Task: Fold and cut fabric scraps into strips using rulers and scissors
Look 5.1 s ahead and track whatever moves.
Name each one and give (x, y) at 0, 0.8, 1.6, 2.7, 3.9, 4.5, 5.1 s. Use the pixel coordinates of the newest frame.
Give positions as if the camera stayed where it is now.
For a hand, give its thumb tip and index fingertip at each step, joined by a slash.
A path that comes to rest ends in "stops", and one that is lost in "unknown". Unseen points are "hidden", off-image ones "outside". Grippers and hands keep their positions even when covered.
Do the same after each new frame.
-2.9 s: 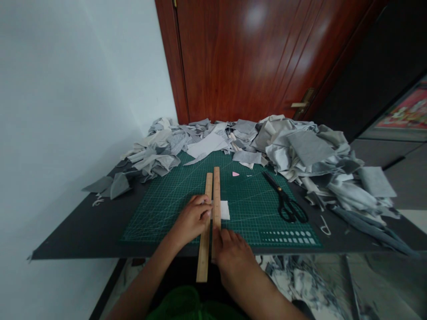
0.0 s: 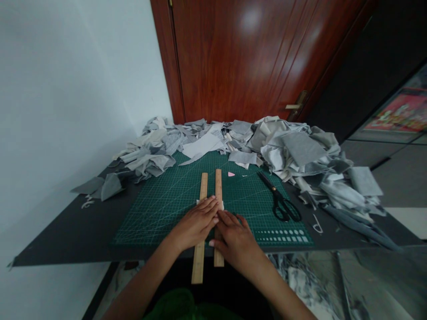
left hand: (217, 219)/(224, 204) (215, 222)/(226, 205) (212, 217)/(218, 213) (213, 217)/(220, 214) (213, 217)/(218, 206) stops
right hand: (213, 241)/(212, 220) (235, 264)/(219, 229) (224, 246)/(218, 219) (222, 239)/(215, 214) stops

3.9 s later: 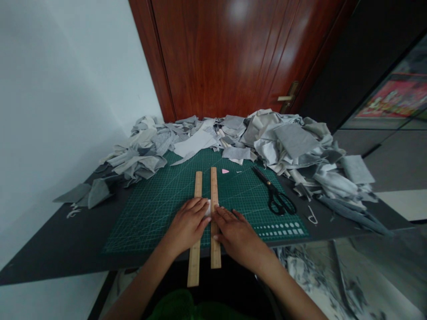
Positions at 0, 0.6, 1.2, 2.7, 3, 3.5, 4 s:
right hand: (220, 235)/(210, 213) (220, 235)/(211, 214) (219, 238)/(212, 214) (222, 287)/(210, 262) stops

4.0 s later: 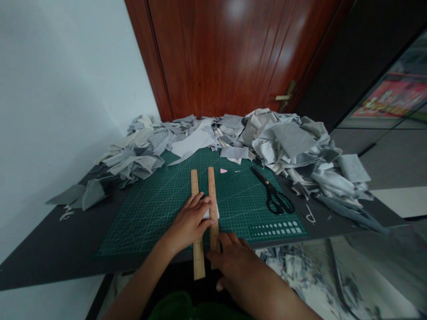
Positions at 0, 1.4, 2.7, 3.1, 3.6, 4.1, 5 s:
pink tailor's chalk: (223, 171) (223, 171) (223, 171) (221, 171) (222, 170) (219, 171) (220, 196)
right hand: (221, 288)/(208, 262) (222, 280)/(210, 250) (186, 301)/(175, 286) (221, 166)/(221, 162) (221, 170)/(222, 170) (218, 172)/(217, 169) (218, 198)/(218, 199)

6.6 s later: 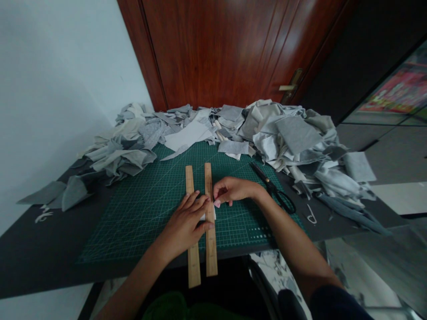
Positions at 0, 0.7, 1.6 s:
pink tailor's chalk: (218, 204) (216, 208) (218, 226)
right hand: (215, 208)/(216, 203) (213, 212)/(216, 207) (218, 231)/(218, 225)

